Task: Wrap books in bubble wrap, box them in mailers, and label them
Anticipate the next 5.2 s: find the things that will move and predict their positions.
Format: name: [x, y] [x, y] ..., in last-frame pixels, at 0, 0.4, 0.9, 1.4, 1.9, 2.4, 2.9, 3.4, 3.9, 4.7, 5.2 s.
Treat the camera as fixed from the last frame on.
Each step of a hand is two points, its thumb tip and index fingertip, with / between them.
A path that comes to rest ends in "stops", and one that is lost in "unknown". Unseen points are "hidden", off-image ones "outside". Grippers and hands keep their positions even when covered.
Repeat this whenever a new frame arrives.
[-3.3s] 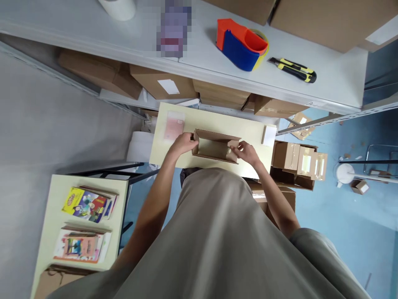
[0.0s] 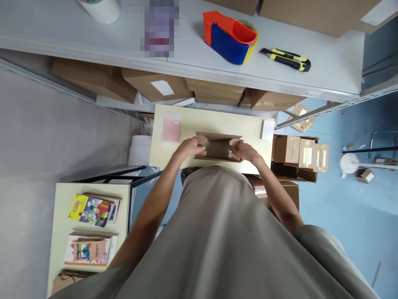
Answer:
orange and blue tape dispenser: [230, 38] [230, 38] [230, 38] [230, 38] [230, 38] [230, 38] [230, 38] [221, 36] [223, 65] [213, 131] [221, 141]
left hand: [202, 148]/[199, 148] [203, 150]/[191, 122] [205, 157]/[200, 131] [202, 152]/[202, 145] [206, 150]/[209, 151] [204, 150]/[208, 153] [208, 142]/[212, 146] [206, 37]/[218, 31] [212, 95]/[208, 88] [198, 148]/[196, 127] [199, 162]/[195, 148]
right hand: [229, 148]/[239, 146] [232, 151]/[245, 130] [233, 157]/[236, 135] [234, 155]/[235, 149] [233, 150]/[230, 152] [234, 150]/[230, 153] [233, 144]/[230, 146] [222, 53]/[231, 32] [213, 82]/[217, 78] [214, 149]/[217, 133] [219, 160]/[221, 145]

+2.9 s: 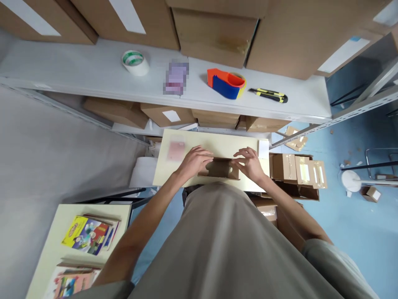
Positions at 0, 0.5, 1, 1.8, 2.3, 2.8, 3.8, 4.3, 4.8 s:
orange and blue tape dispenser: [226, 84] [219, 83] [222, 102] [215, 149] [221, 156] [227, 170] [222, 168] [220, 170] [219, 171]
left hand: [210, 160]/[214, 163] [210, 86]/[218, 83] [214, 122]/[210, 117] [204, 160]/[203, 144] [205, 172]/[201, 161] [188, 163]/[192, 165] [197, 161]/[198, 169] [201, 163]/[202, 169] [207, 176]/[204, 164]
right hand: [233, 161]/[230, 163] [220, 94]/[226, 81] [214, 114]/[217, 110] [215, 164]/[218, 151] [220, 173]/[222, 161] [215, 176]/[232, 174] [202, 172]/[222, 174] [199, 175]/[221, 176] [200, 175]/[219, 179]

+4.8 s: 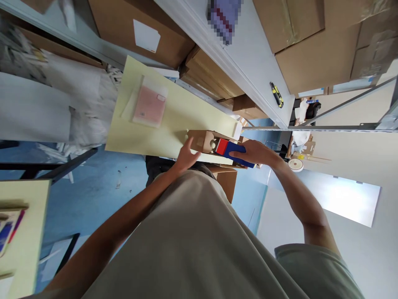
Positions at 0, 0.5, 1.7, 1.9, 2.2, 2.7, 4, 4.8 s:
small brown cardboard box: [207, 142] [209, 142] [214, 145] [214, 145] [212, 145] [214, 146] [214, 151] [218, 158]
orange and blue tape dispenser: [233, 151] [233, 153] [236, 154] [235, 153] [232, 150] [241, 148] [235, 144] [240, 151]
left hand: [201, 149]/[195, 135] [218, 157]/[206, 137] [219, 157]/[226, 130] [216, 155]/[225, 130] [214, 150]/[218, 128] [212, 147]/[217, 130] [208, 147]/[212, 128] [212, 152]/[214, 141]
right hand: [227, 154]/[241, 159] [228, 156]/[240, 159] [231, 156]/[242, 158] [230, 155]/[242, 158] [227, 152]/[240, 155] [234, 152]/[245, 150] [231, 147]/[245, 148] [236, 155]/[247, 157]

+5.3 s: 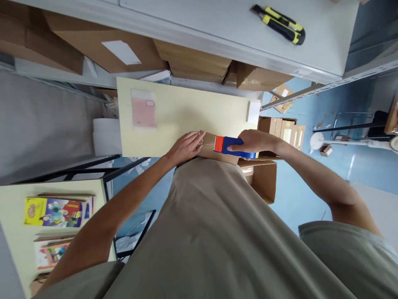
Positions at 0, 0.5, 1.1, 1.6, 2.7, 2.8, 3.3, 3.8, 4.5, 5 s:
small brown cardboard box: [215, 149] [217, 145] [219, 145] [224, 145] [221, 146] [221, 146] [221, 146] [221, 146] [223, 145] [200, 110]
orange and blue tape dispenser: [233, 147] [238, 147] [238, 148] [276, 156] outside outside outside stops
left hand: [201, 145]/[208, 131] [206, 148]/[208, 131] [221, 153]/[222, 129] [221, 151]/[220, 127] [240, 49]/outside [230, 21]/outside outside [113, 35]/outside [210, 140]/[205, 143] [184, 133]/[180, 120]
right hand: [225, 152]/[244, 154] [232, 151]/[248, 153] [231, 150]/[243, 155] [268, 159]/[280, 165] [241, 11]/outside outside outside [174, 26]/outside [243, 141]/[235, 142] [221, 132]/[220, 122]

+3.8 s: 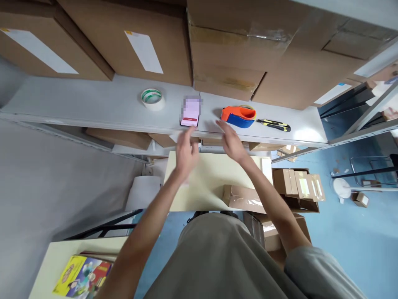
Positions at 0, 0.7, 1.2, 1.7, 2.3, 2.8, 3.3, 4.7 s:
small brown cardboard box: [244, 199] [247, 197] [226, 168] [224, 173] [228, 173] stops
pink book in bubble wrap: [185, 179] [185, 179] [185, 179] [185, 179] [185, 179] [184, 173] [185, 172] [228, 174]
left hand: [193, 143]/[195, 127] [235, 192]/[230, 195] [213, 187]/[210, 177] [204, 172]/[204, 166] [210, 177]/[208, 180] [178, 179]/[178, 174] [180, 178]/[181, 173] [222, 172]/[227, 172]
right hand: [221, 136]/[215, 122] [265, 193]/[258, 194] [244, 185]/[241, 176] [243, 171]/[239, 171] [243, 178]/[243, 179] [189, 194]/[189, 191] unknown

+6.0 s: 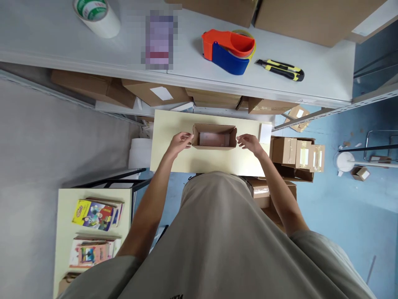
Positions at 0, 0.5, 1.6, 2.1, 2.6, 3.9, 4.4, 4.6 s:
small brown cardboard box: [215, 137] [213, 141] [218, 153] [219, 154] [216, 147] [210, 149] [202, 157] [201, 157]
pink book in bubble wrap: [215, 140] [213, 144] [218, 156] [218, 154] [214, 148] [209, 150] [202, 156] [201, 156]
left hand: [197, 136]/[192, 137] [194, 136]/[193, 132] [211, 139]/[210, 137] [209, 135]/[210, 133] unknown
right hand: [232, 138]/[237, 140] [224, 146]/[227, 147] [216, 138]/[218, 135] [217, 136]/[218, 129] [219, 134]/[221, 120] [227, 137]/[227, 134] [215, 150]/[218, 147] [213, 154]/[218, 150]

